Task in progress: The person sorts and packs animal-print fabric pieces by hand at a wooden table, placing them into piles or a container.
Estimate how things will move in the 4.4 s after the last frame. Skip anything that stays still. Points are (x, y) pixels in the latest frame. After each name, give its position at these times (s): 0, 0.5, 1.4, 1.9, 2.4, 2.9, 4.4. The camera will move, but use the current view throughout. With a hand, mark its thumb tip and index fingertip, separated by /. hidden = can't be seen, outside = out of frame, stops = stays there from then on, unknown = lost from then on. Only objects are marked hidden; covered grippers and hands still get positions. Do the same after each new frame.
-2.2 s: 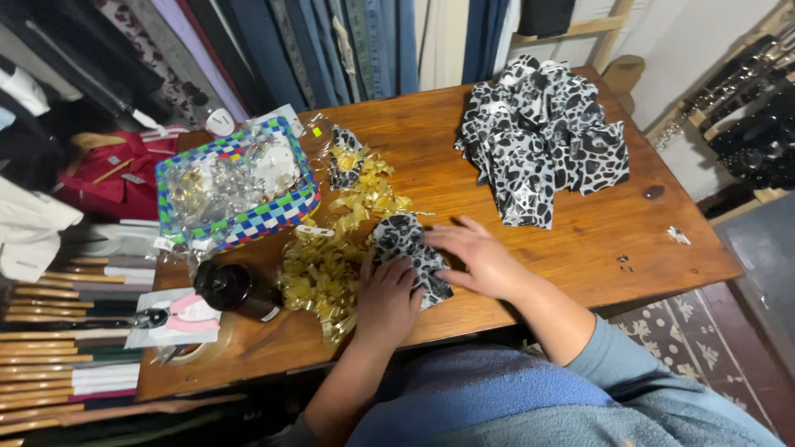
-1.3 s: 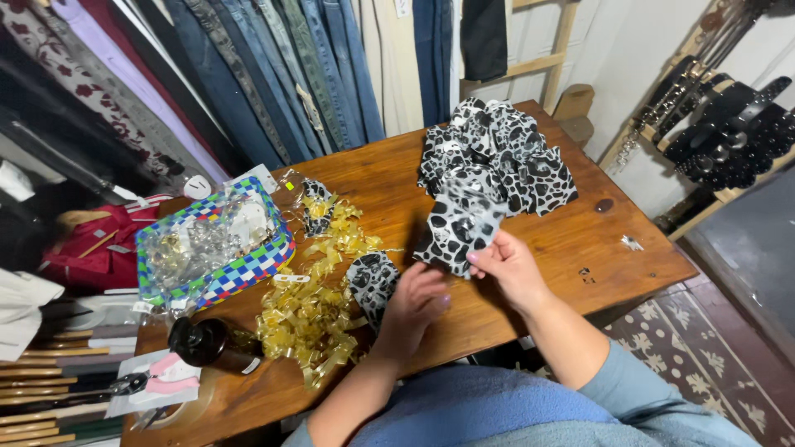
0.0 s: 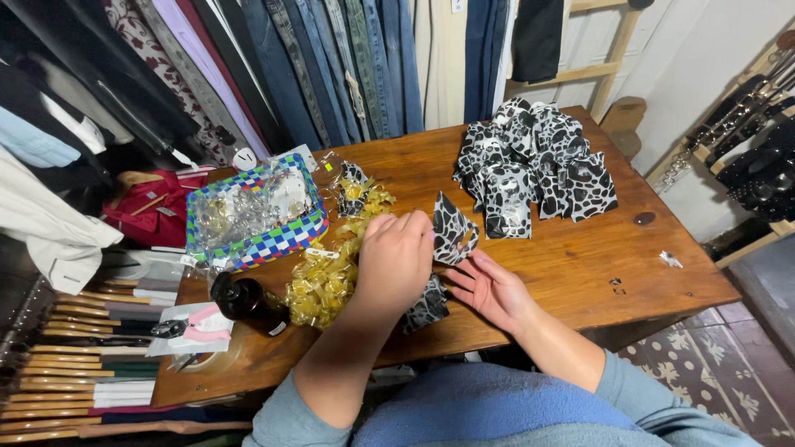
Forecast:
stack of animal-print pouches: (425, 305) (425, 305) (425, 305) (425, 305) (425, 305) (425, 305) (417, 284)
animal-print pouch: (452, 232) (422, 251) (184, 285) (203, 316) (302, 261) (390, 267) (402, 266)
small white jewelry card: hidden hidden (341, 267) (263, 184) hidden hidden hidden
left hand: (429, 234)/(426, 239) (404, 249)/(400, 255) (204, 340)/(197, 335) (219, 373)/(220, 366) (330, 303)/(325, 305) (386, 281)/(374, 271) (406, 300)/(390, 290)
right hand: (476, 258)/(463, 248) (441, 255)/(438, 254) (350, 273)/(349, 261) (260, 192)/(254, 174) (385, 257)/(381, 249) (402, 237)/(407, 236) (415, 282)/(415, 259)

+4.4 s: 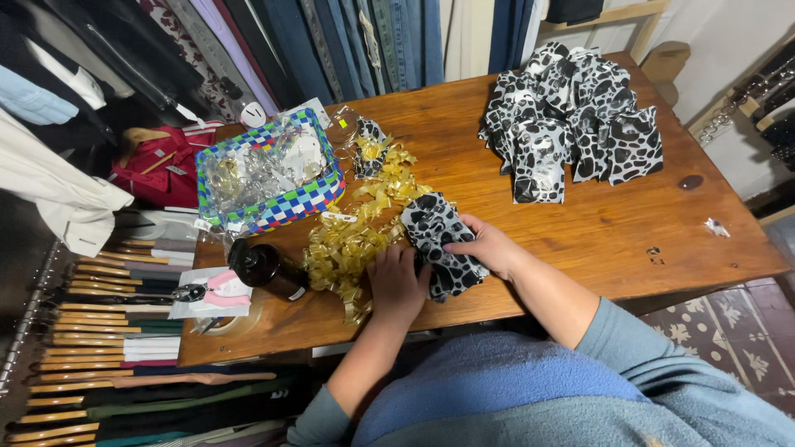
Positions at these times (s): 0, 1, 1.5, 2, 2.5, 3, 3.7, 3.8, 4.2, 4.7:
stack of animal-print pouches: (443, 252) (456, 213) (464, 238) (464, 242) (463, 263) stops
animal-print pouch: (440, 241) (457, 209) (464, 239) (465, 239) (465, 261) stops
animal-print pouch: (539, 165) (539, 165) (539, 165) (539, 165) (539, 158) (520, 160) (481, 207) (479, 211) (475, 228) (432, 234)
left hand: (431, 268)/(414, 257) (463, 228)/(444, 204) (474, 245)/(447, 222) (457, 246)/(429, 209) (455, 262)/(438, 227) (483, 238)/(440, 202) (469, 230)/(449, 213) (468, 232)/(458, 218) (465, 254)/(469, 234) (399, 259)/(410, 251)
right hand: (442, 250)/(442, 225) (461, 220)/(469, 192) (460, 263)/(469, 197) (469, 231)/(480, 199) (540, 177)/(569, 153) (540, 187)/(541, 182) (538, 186)/(519, 204) (530, 182)/(511, 205) (487, 242)/(479, 235) (475, 228)/(469, 232)

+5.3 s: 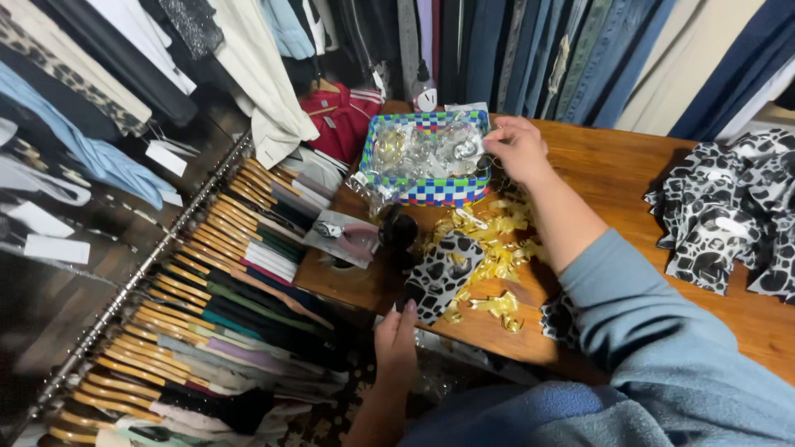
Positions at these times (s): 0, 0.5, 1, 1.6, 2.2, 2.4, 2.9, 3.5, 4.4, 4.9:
animal-print pouch: (440, 276) (537, 259) (607, 298) (591, 310) (591, 310) (591, 310) (591, 310) (591, 310) (591, 310) hidden
animal-print pouch: (711, 250) (711, 250) (711, 250) (708, 251) (667, 272) (669, 271) (582, 256) (447, 298) (584, 259) (623, 295)
jewelry on brown-backed card: hidden hidden hidden hidden (653, 280) (686, 281) (610, 240) (502, 136) (450, 137) (450, 137)
left hand: (409, 302)/(417, 332) (503, 280)/(510, 305) (602, 332)/(611, 302) (608, 352)/(618, 313) (624, 279)/(626, 266) (624, 278)/(631, 265) (543, 272)/(538, 270) (435, 318)/(434, 321) (552, 293)/(544, 308) (601, 320)/(621, 303)
right hand: (482, 144)/(486, 140) (569, 250)/(566, 233) (619, 283)/(620, 267) (734, 235)/(747, 214) (727, 305)/(727, 289) (716, 284)/(717, 276) (654, 226)/(648, 225) (531, 121)/(524, 116) (609, 241)/(615, 241) (627, 288)/(630, 291)

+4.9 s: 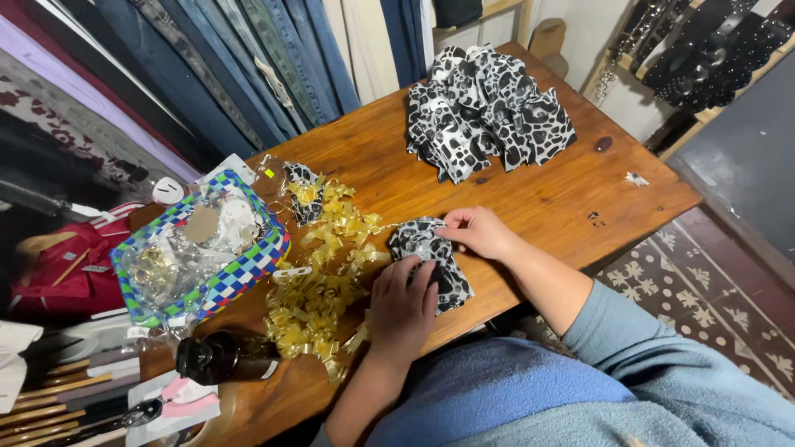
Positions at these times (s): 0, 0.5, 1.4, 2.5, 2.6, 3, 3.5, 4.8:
animal-print pouch: (429, 256) (421, 261) (419, 269) stops
animal-print pouch: (456, 151) (456, 151) (456, 158) (455, 243) (456, 244) (469, 247) (456, 236) (326, 356)
black cord necklace on white card: hidden hidden hidden hidden hidden (474, 218) (527, 159) (92, 48)
left hand: (433, 282)/(433, 262) (431, 306)/(444, 286) (427, 276)/(423, 253) (448, 269)/(431, 286) (450, 271)/(445, 279) (444, 268)/(449, 284) (433, 276)/(437, 291) (336, 389)/(335, 405)
right hand: (438, 234)/(442, 234) (426, 234)/(427, 232) (470, 161)/(474, 157) (478, 250)/(483, 247) (475, 253)/(485, 249) (500, 216)/(499, 217) (556, 118)/(555, 124) (23, 10)/(53, 6)

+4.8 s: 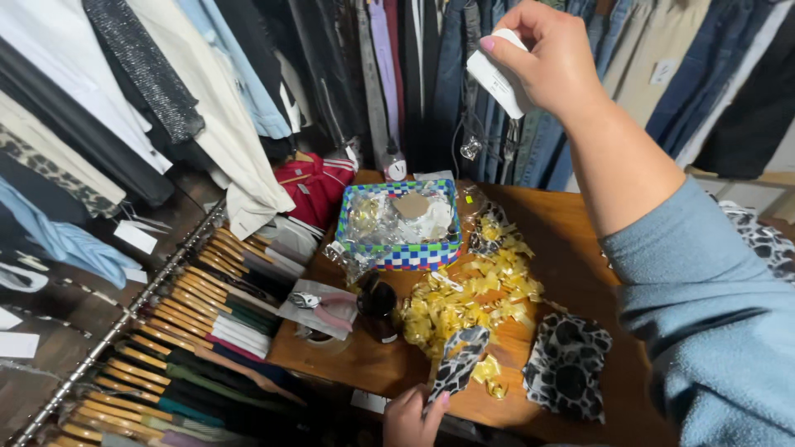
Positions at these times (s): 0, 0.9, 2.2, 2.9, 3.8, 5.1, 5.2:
animal-print pouch: (457, 361) (451, 348) (565, 360) (558, 374) stops
animal-print pouch: (696, 274) (696, 274) (696, 274) (673, 271) (686, 315) (406, 369) (387, 371)
black cord necklace on white card: (499, 75) (411, 206) stops
left hand: (444, 394)/(433, 406) (446, 381)/(439, 398) (584, 417)/(584, 375) (614, 333)/(586, 293) (659, 287)/(649, 281) (390, 375)/(395, 379) (378, 377)/(384, 382)
right hand: (485, 41)/(501, 45) (444, 184)/(437, 182) (579, 349)/(575, 333) (657, 300)/(663, 289) (659, 312)/(627, 302) (429, 206)/(431, 193) (415, 209)/(419, 195)

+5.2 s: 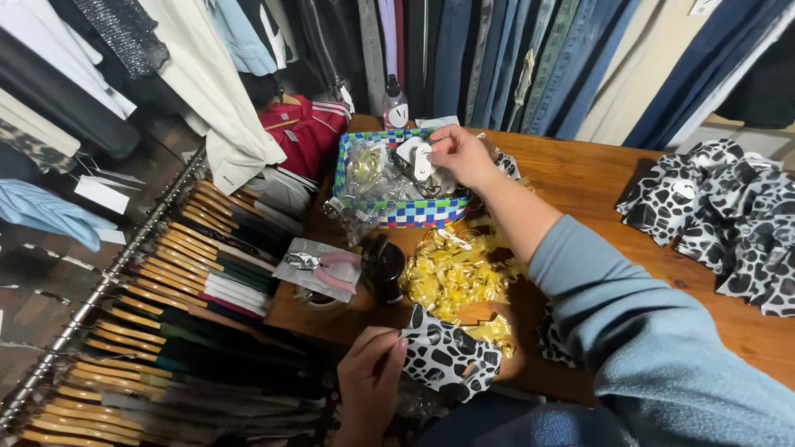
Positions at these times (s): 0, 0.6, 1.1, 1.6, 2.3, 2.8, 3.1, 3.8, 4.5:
animal-print pouch: (448, 356) (564, 283) (682, 321) (721, 298) outside stops
animal-print pouch: hidden outside outside outside (793, 264) (613, 250) (603, 270) (575, 256) (586, 252)
left hand: (400, 339)/(406, 344) (487, 265)/(483, 269) (559, 318)/(550, 308) (580, 345)/(578, 311) (569, 332)/(594, 314) (612, 290)/(610, 268) (605, 277)/(606, 265) (568, 242)/(528, 227) (587, 248)/(567, 266)
right hand: (427, 158)/(431, 141) (565, 284)/(561, 268) (598, 269)/(594, 239) (573, 321)/(571, 296) outside (698, 264)/(701, 265) (675, 272)/(675, 275) (641, 284)/(630, 288) (626, 269)/(636, 296)

